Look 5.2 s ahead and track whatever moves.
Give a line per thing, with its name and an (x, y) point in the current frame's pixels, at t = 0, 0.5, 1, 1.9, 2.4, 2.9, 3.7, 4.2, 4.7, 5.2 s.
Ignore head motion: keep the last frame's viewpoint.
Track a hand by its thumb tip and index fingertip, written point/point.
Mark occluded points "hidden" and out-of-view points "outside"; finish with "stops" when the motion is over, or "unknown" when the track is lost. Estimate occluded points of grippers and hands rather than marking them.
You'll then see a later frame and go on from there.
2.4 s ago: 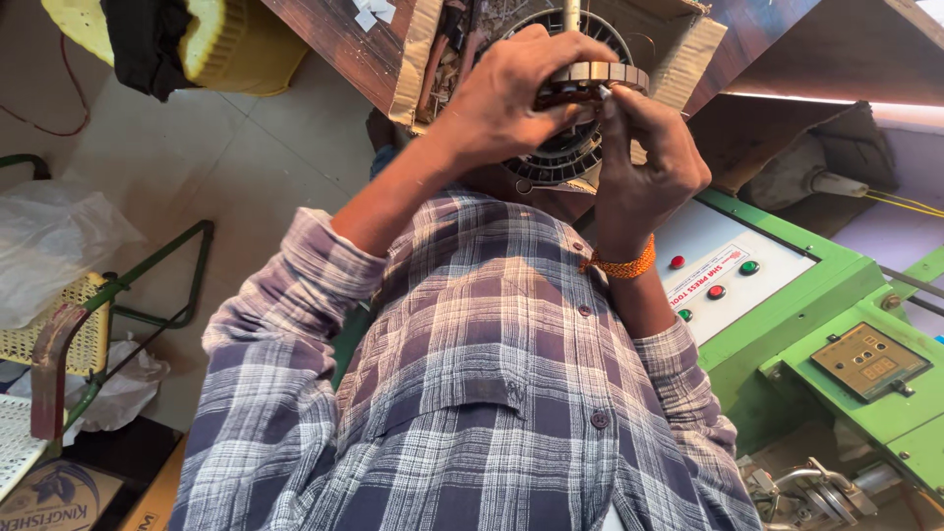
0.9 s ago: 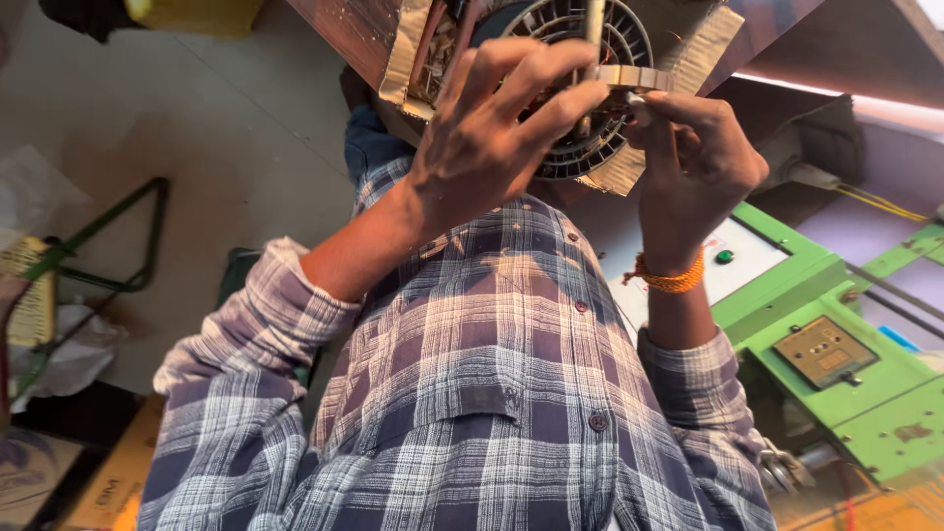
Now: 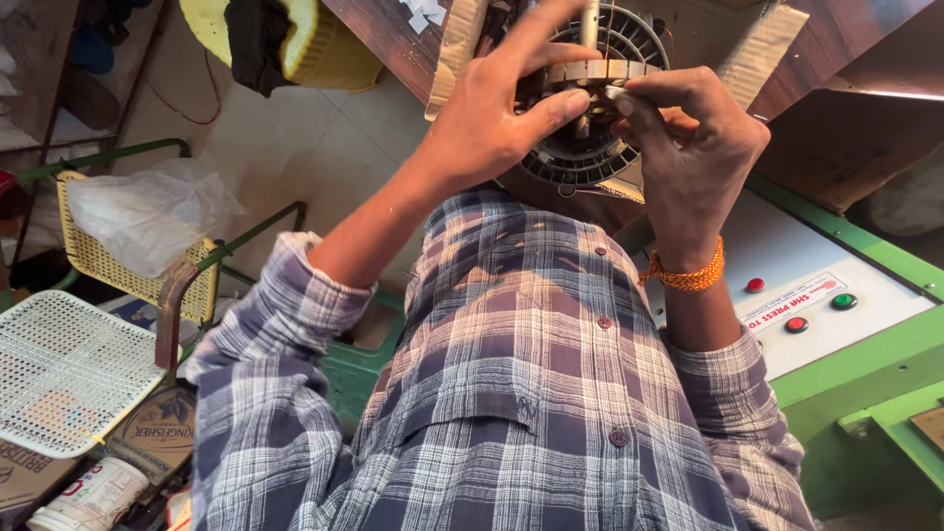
copper-wound fan stator with shaft: (593, 77) (608, 106) (631, 99) (619, 86) (589, 93) (626, 77) (633, 80) (630, 80) (637, 79) (626, 115)
small white insulation paper piece: (614, 93) (631, 131) (668, 136) (816, 67) hidden hidden hidden hidden hidden hidden
green-handled screwdriver: hidden hidden hidden hidden hidden outside (738, 91) (738, 61) (719, 145) (654, 218)
left hand: (577, 95)/outside (587, 128)/(604, 95) (596, 123)/(605, 86) (614, 122)/(612, 48) (533, 131)/(547, 69) (610, 101)/(611, 56) (621, 112)/(625, 57) (647, 103)/(653, 41) (632, 108)/(641, 44) (618, 141)/(619, 89)
right hand: (628, 96)/(635, 84) (640, 130)/(666, 117) (666, 126)/(691, 138) (824, 76)/(836, 73) (782, 7)/(789, 3) outside (695, 87)/(861, 20) (686, 73)/outside (681, 146)/(776, 138) (643, 211)/(665, 192)

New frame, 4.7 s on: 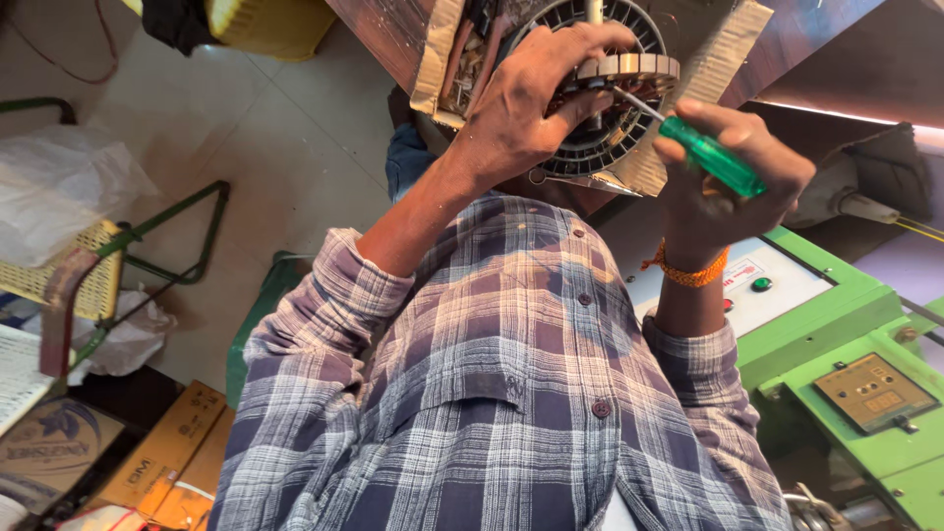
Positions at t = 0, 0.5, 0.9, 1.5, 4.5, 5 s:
copper-wound fan stator with shaft: (614, 72) (602, 107) (604, 118) (594, 112) (537, 95) (542, 94)
green-handled screwdriver: (690, 140) (626, 207) (628, 227) (617, 210) hidden hidden
left hand: (607, 101)/(621, 38) (592, 132)/(598, 81) (596, 141)/(601, 101) (588, 134)/(590, 97) (510, 106)/(515, 61) (517, 114)/(524, 65)
right hand: (655, 139)/(741, 136) (616, 200)/(638, 182) (619, 218)/(640, 207) (611, 202)/(627, 189) unknown

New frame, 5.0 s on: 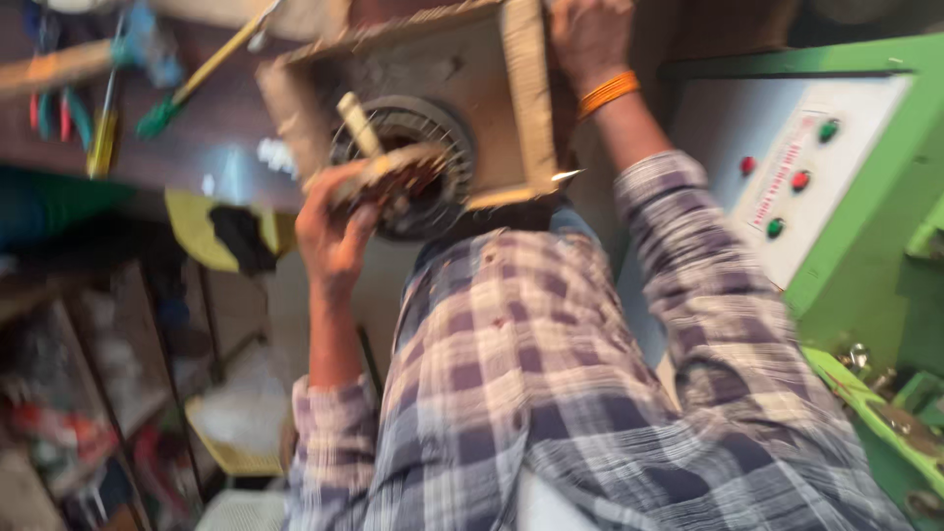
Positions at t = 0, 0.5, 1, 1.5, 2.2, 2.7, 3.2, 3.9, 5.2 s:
copper-wound fan stator with shaft: (388, 177) (406, 162) (409, 166) (402, 164) (405, 160) (411, 153) (414, 149) (423, 150) (447, 209)
small white insulation paper piece: hidden hidden (450, 158) (428, 169) (422, 165) (405, 169) (420, 158) (430, 159) hidden
left hand: (375, 207)/(363, 170) (413, 179)/(383, 142) (423, 179)/(378, 137) (419, 173)/(394, 148) (415, 168)/(390, 154) (423, 157)/(395, 145) (426, 156)/(401, 141) (439, 157)/(417, 137) (462, 230)/(425, 207)

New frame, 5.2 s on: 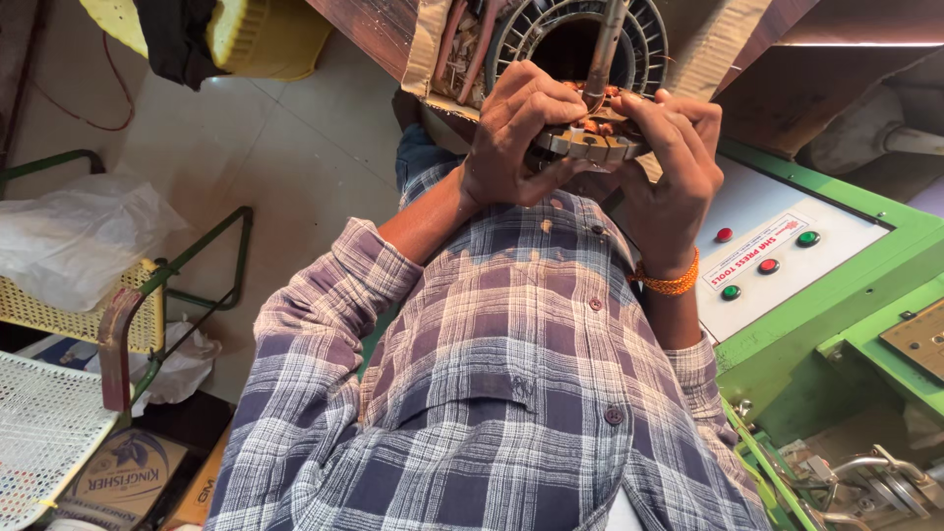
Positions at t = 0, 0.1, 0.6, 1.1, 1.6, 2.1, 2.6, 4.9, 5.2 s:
copper-wound fan stator with shaft: (593, 128) (594, 130) (590, 132) (592, 130) (597, 129) (604, 127) (607, 129) (652, 80) (640, 80)
left hand: (589, 160)/(577, 111) (591, 161)/(578, 114) (591, 161)/(575, 114) (588, 162)/(576, 116) (594, 165)/(582, 116) (598, 161)/(585, 121) (601, 166)/(593, 121) (635, 92)/(643, 59) (619, 111)/(637, 53)
right hand: (610, 153)/(625, 94) (609, 151)/(624, 100) (597, 150)/(619, 108) (600, 160)/(622, 108) (603, 155)/(626, 122) (616, 161)/(629, 123) (624, 164)/(636, 127) unknown

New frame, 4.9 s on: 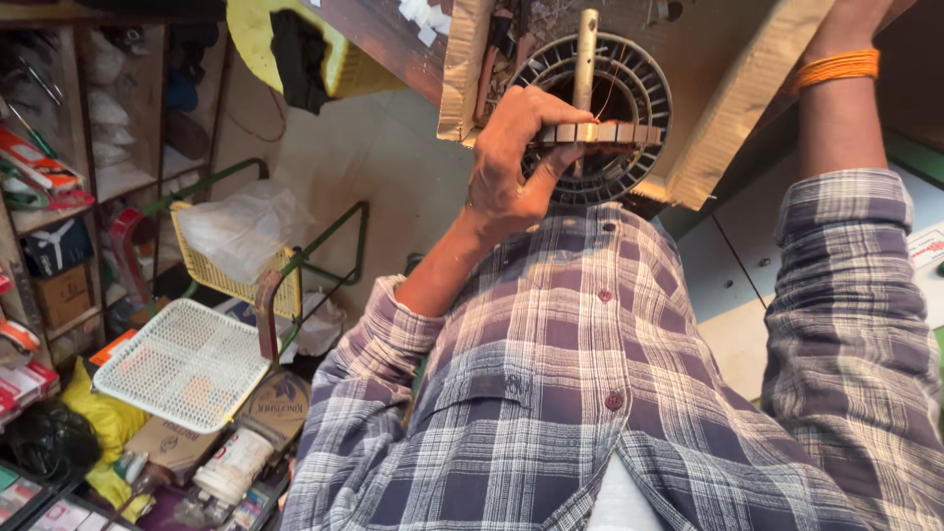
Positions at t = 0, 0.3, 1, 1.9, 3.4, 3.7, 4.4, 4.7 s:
copper-wound fan stator with shaft: (594, 134) (582, 135) (581, 144) (574, 147) (572, 146) (568, 140) (588, 121) (545, 152)
green-handled screwdriver: hidden hidden (623, 178) (622, 159) (749, 197) (753, 171) (662, 232) (679, 251)
metal scissors: hidden hidden hidden hidden (610, 235) (610, 235) (610, 235) (635, 254)
left hand: (581, 145)/(581, 117) (570, 161)/(571, 114) (577, 166)/(582, 120) (565, 166)/(574, 131) (548, 146)/(549, 127) (545, 155)/(543, 116) (581, 93)/(639, 92) (536, 106)/(565, 88)

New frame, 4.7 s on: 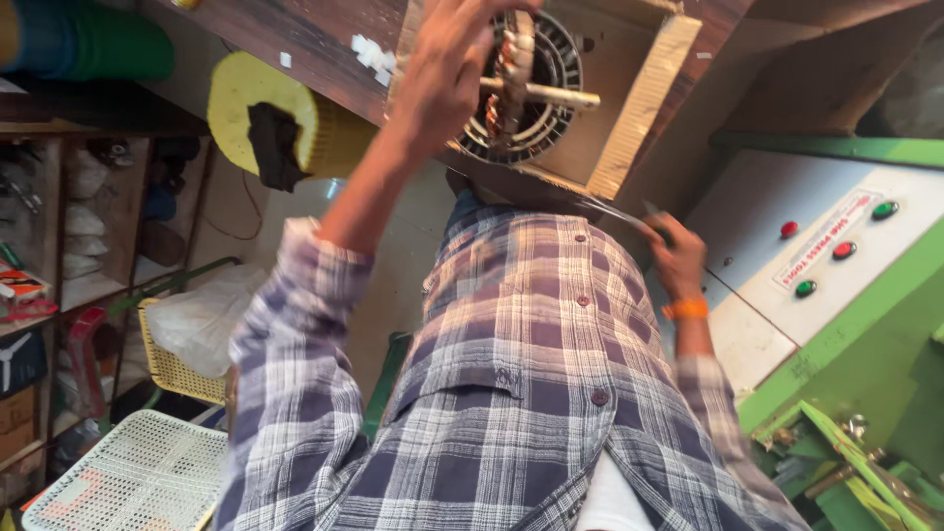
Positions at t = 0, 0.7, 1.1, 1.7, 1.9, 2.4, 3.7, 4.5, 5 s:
copper-wound fan stator with shaft: (512, 86) (543, 50) (557, 51) (559, 73) (559, 86) (558, 97) (547, 96) (593, 58) (627, 25)
green-handled screwdriver: (659, 229) (707, 28) (733, 89) (682, 57) (636, 45) (616, 17) (638, 41) outside outside
metal scissors: (617, 212) outside stops
open cardboard box: (546, 86) (540, 77) (511, 60) stops
left hand: (496, 43)/(519, 10) (526, 84)/(521, 43) (538, 79)/(552, 23) (535, 86)/(541, 27) (535, 87)/(539, 31) (537, 105)/(537, 22) (528, 88)/(526, 40) (573, 83)/(577, 48) (277, 68)/(265, 29)
right hand: (636, 216)/(646, 215) outside (715, 129)/(752, 63) (658, 69)/outside (601, 68)/outside (570, 36)/outside (608, 43)/(638, 23) outside outside

